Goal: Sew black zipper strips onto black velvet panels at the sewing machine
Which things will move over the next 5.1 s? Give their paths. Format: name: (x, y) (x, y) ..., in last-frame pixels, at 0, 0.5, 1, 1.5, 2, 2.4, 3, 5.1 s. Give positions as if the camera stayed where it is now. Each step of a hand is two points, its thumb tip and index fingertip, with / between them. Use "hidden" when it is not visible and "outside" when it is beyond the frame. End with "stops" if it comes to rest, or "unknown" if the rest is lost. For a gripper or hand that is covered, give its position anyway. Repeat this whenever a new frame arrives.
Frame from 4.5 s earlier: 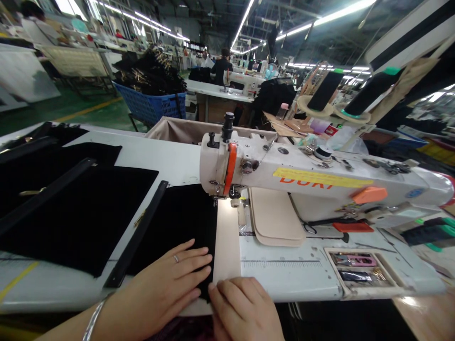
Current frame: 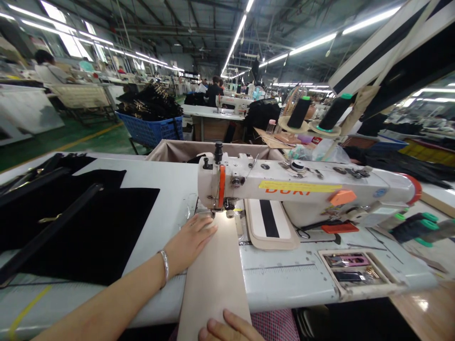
black velvet zipper panel: (89, 232) (100, 245) (135, 264) (179, 287) (184, 288) (184, 283) (179, 280) (179, 261)
beige rounded panel: (215, 279) (212, 284) (213, 285) (233, 293) (234, 291) (232, 288) (229, 276) (226, 266)
left hand: (208, 236)/(219, 230) (157, 193)/(158, 189) unknown

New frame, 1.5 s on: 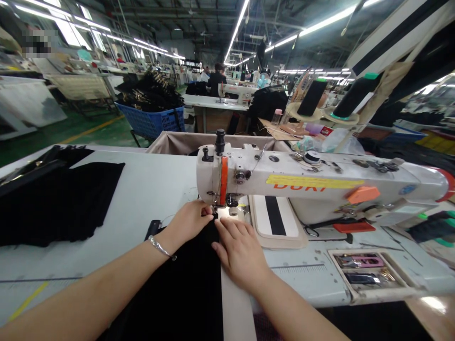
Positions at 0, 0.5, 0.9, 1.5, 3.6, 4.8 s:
black velvet zipper panel: (178, 289) (183, 290) (183, 284) (178, 282) (176, 264) (182, 201)
beige rounded panel: (236, 298) (237, 296) (236, 292) (232, 283) (229, 270) (226, 217)
left hand: (210, 216)/(211, 217) (209, 215)/(212, 214) (205, 230)/(215, 221) outside (202, 284)/(222, 266) (202, 244)/(215, 244)
right hand: (215, 244)/(216, 222) (214, 245)/(215, 222) (214, 245)/(215, 223) outside/(220, 339) (223, 332)/outside (220, 255)/(215, 239)

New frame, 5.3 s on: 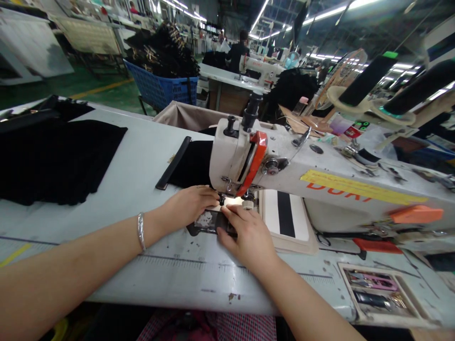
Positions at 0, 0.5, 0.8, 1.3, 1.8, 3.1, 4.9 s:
black velvet zipper panel: (191, 164) (190, 161) (190, 160) (189, 158) (207, 121) hidden hidden
beige rounded panel: (232, 201) (233, 199) (231, 200) (230, 161) (228, 119) hidden hidden
beige rounded panel: (285, 213) (285, 213) (285, 213) (285, 213) (284, 217) (276, 219) (210, 270)
left hand: (210, 203)/(220, 207) (211, 198)/(219, 204) (209, 197)/(219, 201) (212, 196)/(220, 194) (213, 187)/(219, 181) (194, 212)/(204, 204) (197, 215)/(209, 206)
right hand: (222, 229)/(222, 208) (222, 225)/(223, 205) (222, 224)/(223, 205) (246, 226)/(240, 217) (273, 230)/(279, 208) (302, 230)/(290, 203) (239, 287)/(233, 266)

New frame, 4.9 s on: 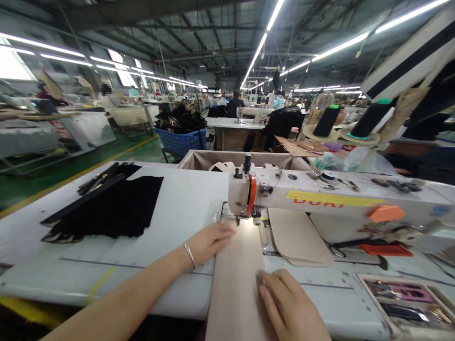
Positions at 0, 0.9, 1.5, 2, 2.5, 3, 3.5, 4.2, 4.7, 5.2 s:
black velvet zipper panel: (117, 208) (125, 206) (182, 259) (198, 289) (205, 289) (206, 289) (207, 288) (203, 279) (206, 277) (207, 276)
beige rounded panel: (237, 282) (233, 276) (240, 286) (254, 296) (256, 292) (257, 293) (256, 291) (258, 283) (261, 287) (255, 275)
left hand: (221, 236)/(229, 229) (123, 195)/(129, 184) (213, 213)/(208, 209) (228, 230)/(229, 230) (232, 225)/(231, 226) (231, 224)/(232, 223) (231, 238)/(238, 230) outside (212, 332)/(242, 328) (229, 264)/(245, 252)
right hand: (262, 293)/(255, 277) (245, 254)/(239, 237) (243, 247)/(237, 232) (244, 246)/(238, 231) (238, 249)/(239, 227) (238, 250)/(238, 231) (240, 249)/(239, 231) outside/(244, 328) outside (253, 329)/(242, 329)

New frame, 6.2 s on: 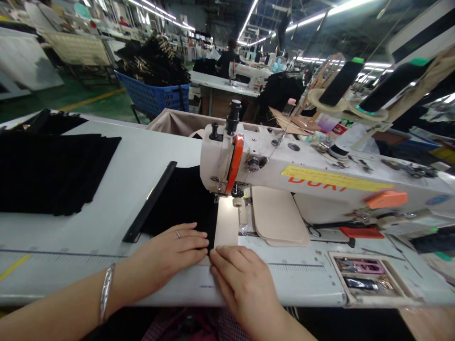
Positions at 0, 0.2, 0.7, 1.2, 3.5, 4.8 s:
black velvet zipper panel: (179, 207) (181, 197) (183, 176) (185, 167) hidden hidden
beige rounded panel: (227, 220) (228, 213) (227, 204) (226, 200) hidden hidden
beige rounded panel: (278, 215) (278, 215) (278, 215) (278, 215) (271, 252) (223, 286)
left hand: (192, 257)/(210, 258) (195, 244)/(211, 245) (201, 215)/(213, 216) (204, 199)/(214, 204) (211, 248)/(224, 230) (212, 260)/(229, 244)
right hand: (218, 268)/(209, 254) (220, 256)/(212, 243) (219, 233)/(215, 220) (220, 220)/(217, 206) (278, 328)/(258, 310) unknown

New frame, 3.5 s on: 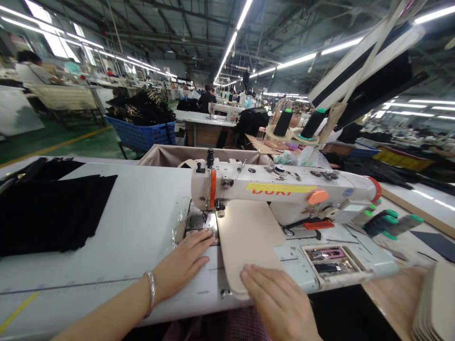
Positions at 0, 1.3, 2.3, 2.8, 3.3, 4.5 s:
beige rounded panel: (247, 244) (218, 287) (204, 274) (203, 276) (204, 268) (206, 269)
black velvet zipper panel: (51, 214) (51, 214) (51, 214) (51, 214) (42, 212) (64, 279)
left hand: (205, 257)/(215, 240) (207, 266)/(220, 250) (201, 240)/(209, 228) (183, 237)/(193, 226) (60, 214)/(71, 206) (86, 191)/(92, 187)

